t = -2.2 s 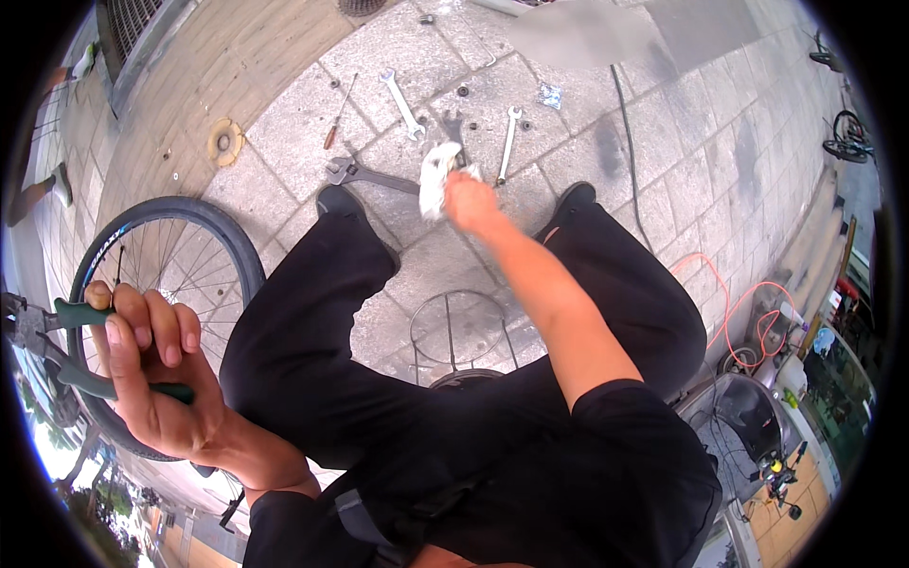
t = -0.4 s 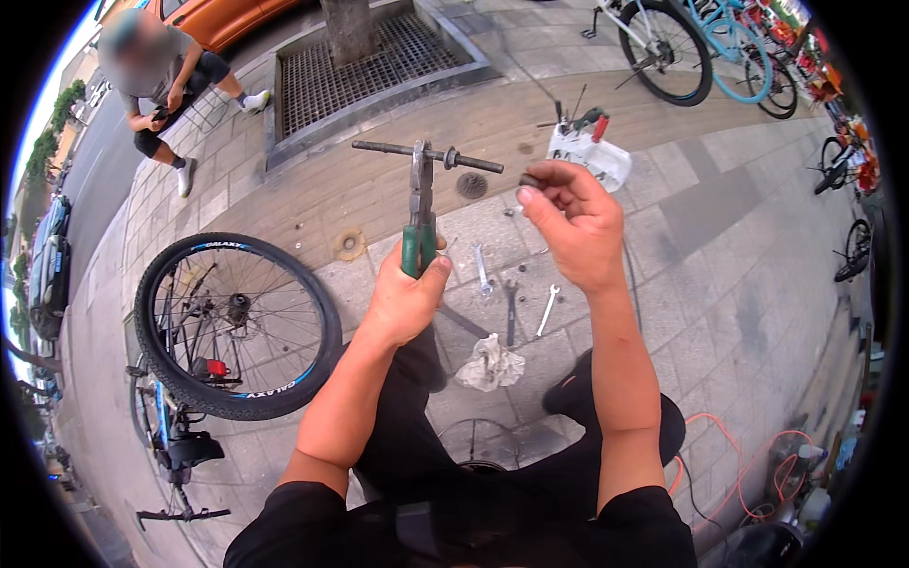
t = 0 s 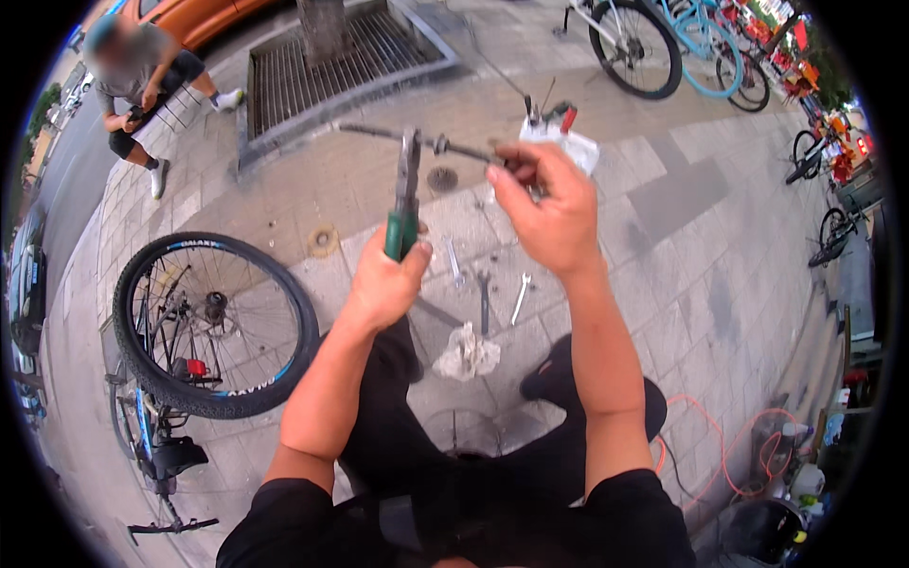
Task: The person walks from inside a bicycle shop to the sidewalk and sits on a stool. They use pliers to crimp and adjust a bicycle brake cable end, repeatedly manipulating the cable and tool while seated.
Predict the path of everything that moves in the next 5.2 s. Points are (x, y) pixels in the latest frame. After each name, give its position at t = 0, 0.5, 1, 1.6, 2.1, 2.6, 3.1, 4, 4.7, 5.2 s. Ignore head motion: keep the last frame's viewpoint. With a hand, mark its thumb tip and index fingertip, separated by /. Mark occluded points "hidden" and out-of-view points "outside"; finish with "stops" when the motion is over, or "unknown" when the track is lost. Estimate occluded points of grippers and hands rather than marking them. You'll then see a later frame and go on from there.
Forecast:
green-handled pliers: (405, 207) (402, 203) (344, 190) (344, 187) (332, 187) (321, 192) (313, 194) (487, 227) (512, 238) (507, 239)
threaded bicycle axle: (419, 141) (382, 132) (342, 124) (346, 144) (330, 147) (315, 148) (309, 152) (502, 162) (537, 183) (533, 186)
dark metal axle spacer: (500, 160) hidden hidden hidden hidden hidden hidden hidden (569, 204) (565, 205)
small silver axle nut: hidden hidden hidden hidden hidden hidden (469, 282) (593, 217) (602, 223) (597, 223)
left hand: (429, 248)/(423, 235) (434, 242)/(433, 230) (366, 216)/(374, 207) (355, 209)/(357, 201) (341, 207)/(344, 204) (332, 214)/(333, 212) (327, 218)/(328, 215) (502, 264)/(496, 250) (521, 270)/(516, 256) (515, 272)/(508, 256)
right hand: (495, 175)/(505, 153) (470, 152)/(483, 105) (510, 330)/(519, 331) (520, 303)/(529, 297) (477, 303)/(482, 301) (468, 281)/(473, 279) (468, 283)/(472, 276) (596, 230)/(595, 205) (598, 236)/(608, 214) (594, 232)/(599, 222)

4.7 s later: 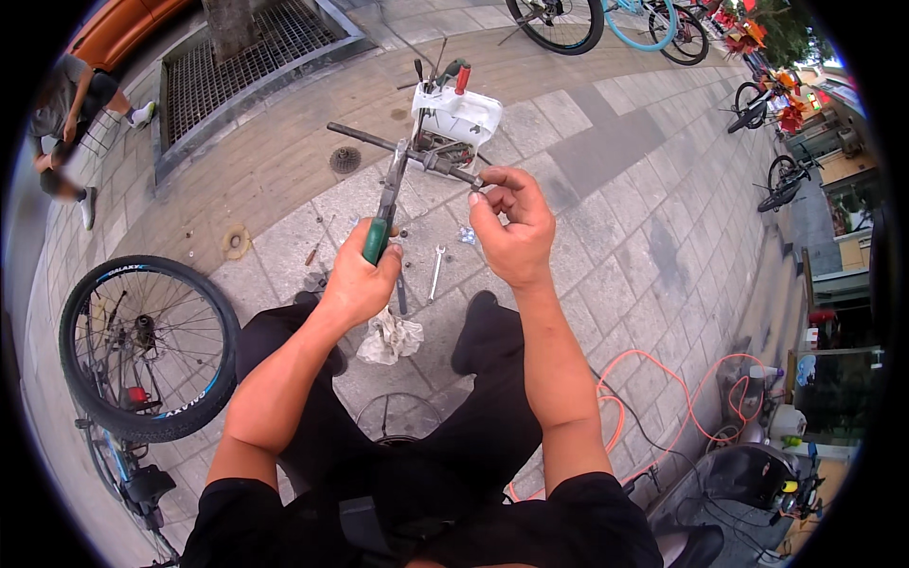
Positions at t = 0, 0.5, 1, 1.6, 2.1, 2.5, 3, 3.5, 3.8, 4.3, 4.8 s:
small silver axle nut: (479, 183) (473, 184) (470, 185) (463, 194) (458, 190) (461, 191) (463, 188) (458, 188) (460, 191) stops
left hand: (397, 249)/(392, 234) (390, 251)/(384, 235) (382, 247)/(376, 233) (384, 254)/(378, 240) (379, 252)/(374, 237) stops
right hand: (476, 199)/(486, 172) (469, 195)/(478, 183) (465, 196)/(470, 187) (458, 209)/(469, 188) (453, 203)/(460, 192) (457, 204)/(469, 183) (459, 198)/(463, 187) (465, 194)/(471, 184) (475, 178)/(450, 212) (467, 189)/(455, 216) (465, 191)/(456, 205)

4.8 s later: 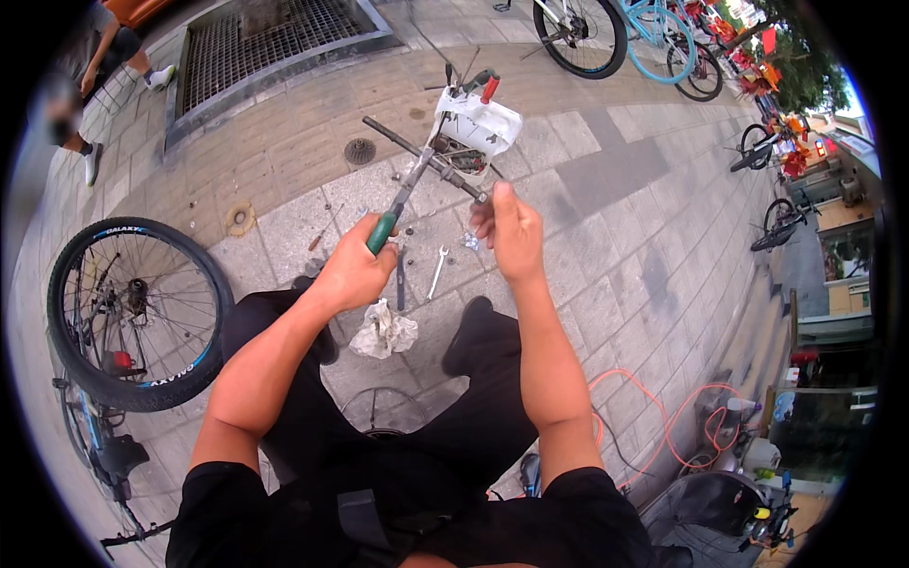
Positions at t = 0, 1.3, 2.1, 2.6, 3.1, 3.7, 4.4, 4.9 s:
threaded bicycle axle: (426, 158) (419, 170) (434, 159) (439, 173) (416, 164) (423, 172) stops
dark metal axle spacer: (457, 180) (449, 195) (461, 177) (453, 179) (446, 188) (452, 198) (456, 205) (457, 204)
small silver axle nut: (483, 199) (472, 208) (481, 200) (470, 198) (466, 207) (471, 215) stops
right hand: (489, 195)/(477, 207) (482, 203)/(472, 216) (477, 204)/(486, 202) (466, 205)/(475, 204) (460, 217)/(478, 204) (462, 223)/(474, 214) (476, 217)/(466, 234) (474, 212)/(465, 233)

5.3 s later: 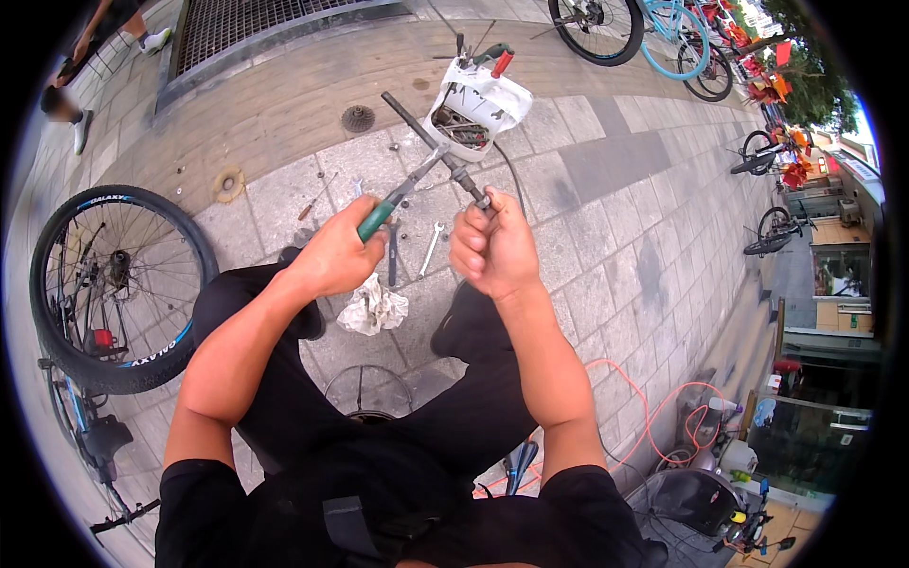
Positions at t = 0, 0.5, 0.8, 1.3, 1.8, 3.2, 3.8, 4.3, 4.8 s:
right hand: (491, 193)/(476, 202) (492, 189)/(469, 220) (479, 195)/(493, 195) (477, 200)/(482, 200) (482, 202)/(494, 194) (475, 205)/(477, 204) (480, 207)/(498, 197) (497, 192)/(473, 212) (481, 211)/(501, 195)

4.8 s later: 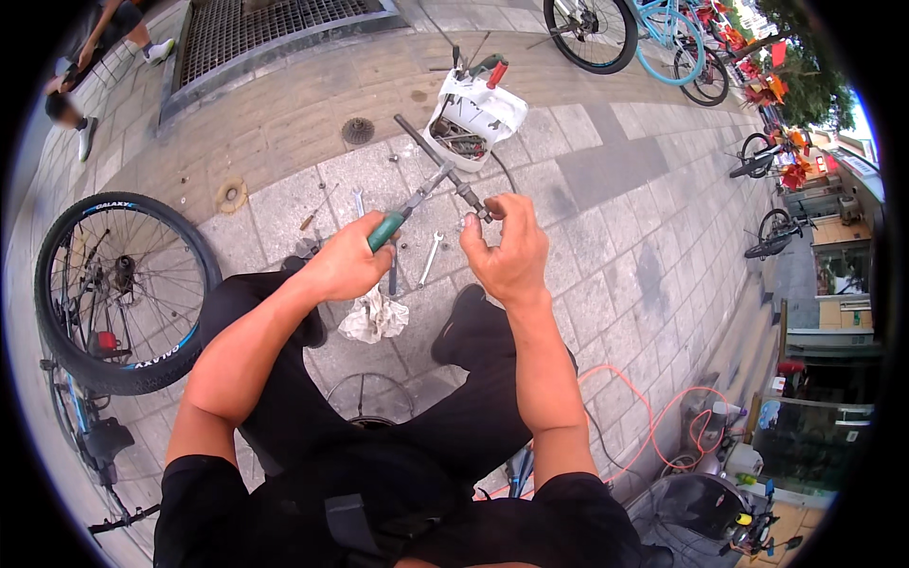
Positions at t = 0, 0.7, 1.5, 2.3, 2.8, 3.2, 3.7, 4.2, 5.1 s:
green-handled pliers: (402, 212) (401, 204) (398, 206) (399, 202) (400, 197) (402, 196) (388, 185) (397, 197) (390, 191)
threaded bicycle axle: (445, 168) (443, 163) (437, 160) (438, 157) (436, 151) (436, 155) (416, 144) (431, 158) (422, 150)
dark metal axle spacer: (472, 199) (467, 189) (465, 192) (465, 185) (464, 179) (464, 180) (447, 163) (457, 183) (449, 167)
small silver axle nut: (484, 214) (482, 206) (477, 206) (478, 198) (476, 191) (477, 192) (459, 172) (469, 194) (461, 174)
right hand: (475, 217)/(494, 202) (474, 211)/(485, 205) (486, 197)/(467, 217) (455, 206)/(460, 196) (436, 217)/(436, 225) (447, 193)/(444, 190) (478, 191)/(477, 192) (467, 189)/(462, 199) (479, 187)/(482, 193)

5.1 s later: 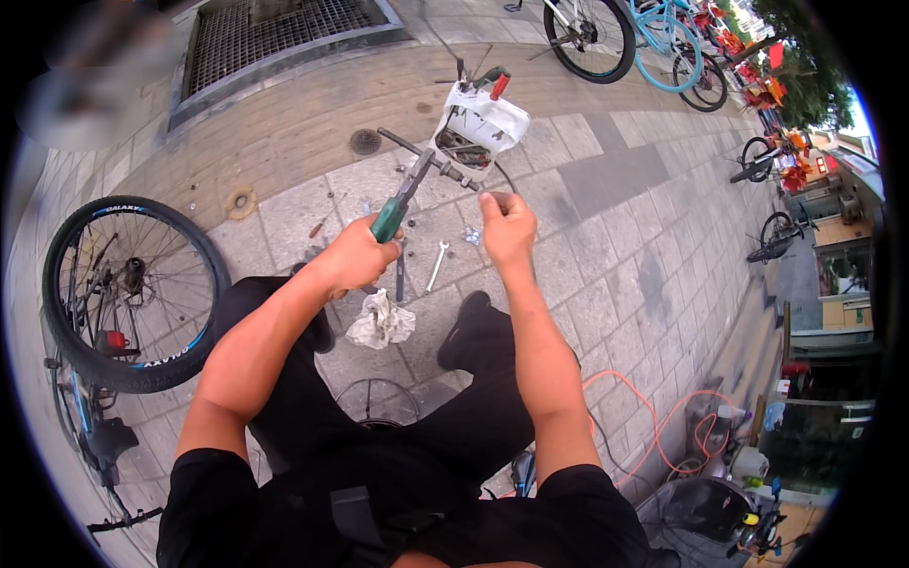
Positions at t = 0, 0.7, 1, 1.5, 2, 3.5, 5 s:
green-handled pliers: (401, 197) (422, 224) (417, 208) (406, 208) stops
threaded bicycle axle: (430, 159) (456, 172) (446, 164) (432, 162) (430, 163) (432, 166) (432, 172)
dark metal axle spacer: (456, 175) hidden hidden hidden (457, 187) (459, 190) (457, 198)
small silver axle nut: (467, 182) hidden hidden hidden (467, 196) (467, 199) (465, 205)
right hand: (485, 194)/(488, 200) (485, 192)/(488, 204) (486, 193)/(487, 198) (490, 190)/(483, 200) (468, 197)/(473, 196) (469, 203)/(474, 206) (464, 208)/(472, 206)

